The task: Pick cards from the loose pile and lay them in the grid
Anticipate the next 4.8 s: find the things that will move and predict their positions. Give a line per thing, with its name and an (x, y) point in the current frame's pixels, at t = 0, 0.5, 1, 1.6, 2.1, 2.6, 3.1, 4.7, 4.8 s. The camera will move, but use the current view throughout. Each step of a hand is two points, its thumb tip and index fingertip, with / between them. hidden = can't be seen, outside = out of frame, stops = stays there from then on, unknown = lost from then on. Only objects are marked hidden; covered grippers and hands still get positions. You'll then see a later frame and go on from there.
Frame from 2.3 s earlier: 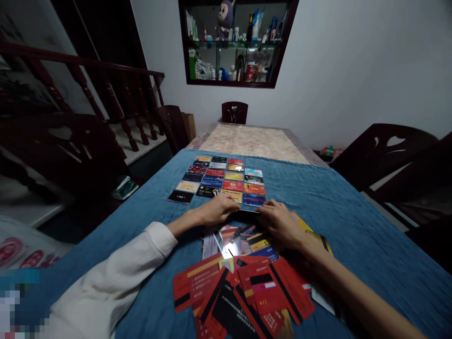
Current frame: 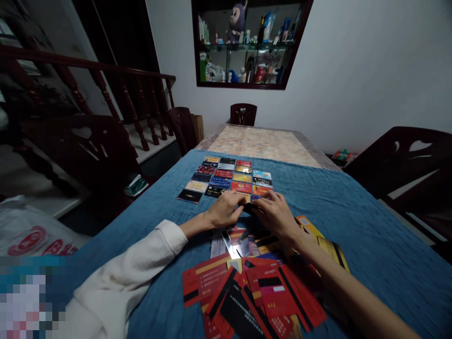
black card with gold lettering: (249, 207) (244, 210) (243, 209) (244, 207) (239, 193) (233, 172) (231, 159) stops
left hand: (241, 207)/(243, 208) (229, 210)/(236, 207) (228, 212)/(237, 202) (229, 212)/(237, 199) (228, 202)/(236, 186) (222, 177)/(229, 167) (221, 162)/(227, 157) (220, 164)/(226, 162) (219, 163)/(226, 161)
right hand: (253, 208)/(249, 206) (257, 210)/(249, 206) (255, 215)/(247, 203) (254, 214)/(247, 199) (251, 202)/(245, 187) (242, 179)/(238, 167) (238, 164)/(234, 157) (237, 164)/(232, 161) (238, 164)/(232, 161)

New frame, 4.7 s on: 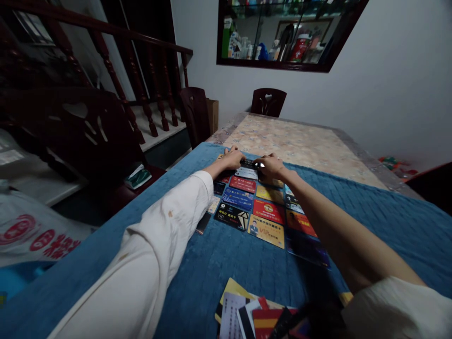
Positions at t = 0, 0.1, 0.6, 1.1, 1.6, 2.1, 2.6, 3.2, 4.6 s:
loose pile of assorted cards: (261, 319) (261, 319) (261, 319) (261, 319) (261, 319) (261, 319) (261, 319) outside outside
left hand: (237, 165)/(245, 163) (236, 164)/(245, 162) (238, 172)/(244, 172) (246, 207)/(254, 206) (269, 269)/(280, 269) (294, 325)/(301, 319) (252, 288)/(259, 279) outside outside/(303, 330)
right hand: (260, 168)/(253, 163) (261, 168)/(253, 163) (266, 174)/(262, 173) (276, 200)/(272, 201) (289, 252)/(284, 249) (312, 304)/(299, 296) (303, 328)/(288, 308) outside outside/(292, 324)

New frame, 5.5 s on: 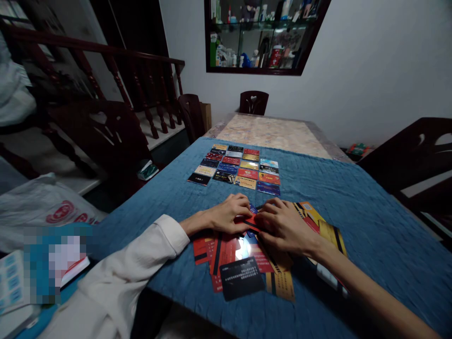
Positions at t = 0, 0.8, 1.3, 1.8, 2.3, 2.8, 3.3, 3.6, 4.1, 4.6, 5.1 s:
red card with lines of text: (253, 222) (257, 209) (258, 206) (256, 202) (256, 200) (259, 194) (257, 176) (255, 166) (255, 144) (254, 143) (253, 147)
left hand: (249, 228)/(252, 223) (246, 205)/(251, 205) (243, 204)/(249, 200) (240, 205)/(253, 195) (241, 201)/(254, 191) (246, 202)/(257, 187) (245, 190)/(253, 175) (244, 177)/(252, 165) (246, 152)/(251, 144) (247, 148)/(249, 145) (244, 151)/(247, 151)
right hand: (258, 231)/(257, 225) (275, 216)/(261, 208) (272, 210)/(262, 202) (270, 205)/(258, 197) (269, 209)/(259, 194) (271, 203)/(264, 188) (265, 189)/(261, 175) (263, 178)/(258, 165) (263, 154)/(261, 145) (259, 151)/(258, 148) (259, 153)/(256, 152)

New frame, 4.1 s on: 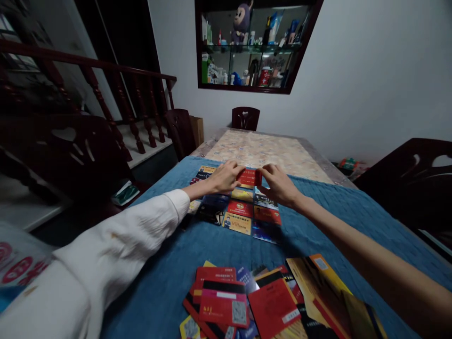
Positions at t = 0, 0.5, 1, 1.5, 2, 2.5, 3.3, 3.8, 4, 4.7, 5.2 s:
red card with gold emblem and pink back: (224, 303) (224, 303) (224, 303) (224, 303) (224, 303) (224, 303) (224, 303) (224, 303) (223, 301) (227, 306) (229, 315)
left hand: (239, 182)/(244, 172) (239, 173)/(242, 169) (237, 176)/(240, 176) (235, 177)/(239, 178) (238, 174)/(240, 175) (242, 182)/(244, 184) (240, 238)/(244, 235) (216, 300)/(220, 277) (217, 321)/(225, 279) outside/(230, 290) outside/(228, 300)
right hand: (259, 184)/(256, 173) (254, 176)/(252, 173) (254, 178)/(251, 176) (253, 179)/(249, 177) (257, 178)/(251, 173) (259, 182)/(256, 183) (250, 236)/(247, 235) (231, 303)/(226, 279) (231, 322)/(225, 284) (241, 324)/(233, 288) outside/(228, 299)

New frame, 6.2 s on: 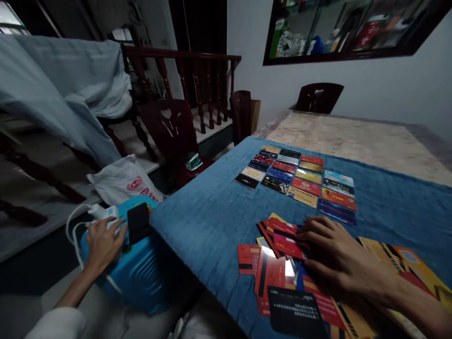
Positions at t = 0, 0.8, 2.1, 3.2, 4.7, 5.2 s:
red card with gold emblem and pink back: (290, 244) (286, 243) (291, 221) (295, 212) (283, 205) (282, 204)
left hand: (126, 222)/(128, 224) (165, 190)/(170, 190) (276, 216)/(289, 220) (276, 211)/(285, 211) (272, 203)/(282, 198) (270, 202)/(278, 196)
right hand: (303, 258)/(293, 243) (301, 256)/(292, 242) (309, 226)/(293, 218) (315, 217)/(310, 217) (296, 209)/(290, 203) (299, 211)/(291, 201)

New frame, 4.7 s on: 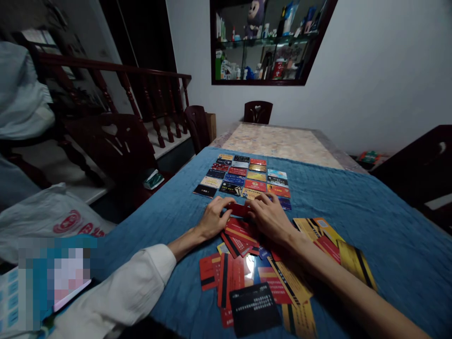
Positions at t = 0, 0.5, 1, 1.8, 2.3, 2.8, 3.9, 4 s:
red card with gold emblem and pink back: (239, 210) (239, 209) (240, 205) (270, 189) (280, 175) (278, 165) stops
left hand: (229, 210)/(236, 204) (228, 210)/(234, 202) (229, 207)/(234, 199) (257, 194)/(266, 181) (269, 178)/(273, 172) (271, 166)/(271, 166) stops
right hand: (249, 210)/(244, 206) (253, 211)/(245, 205) (249, 214)/(244, 200) (276, 199)/(275, 183) (286, 181)/(284, 171) (283, 170)/(282, 165) (282, 169)/(279, 168) (282, 169)/(279, 168)

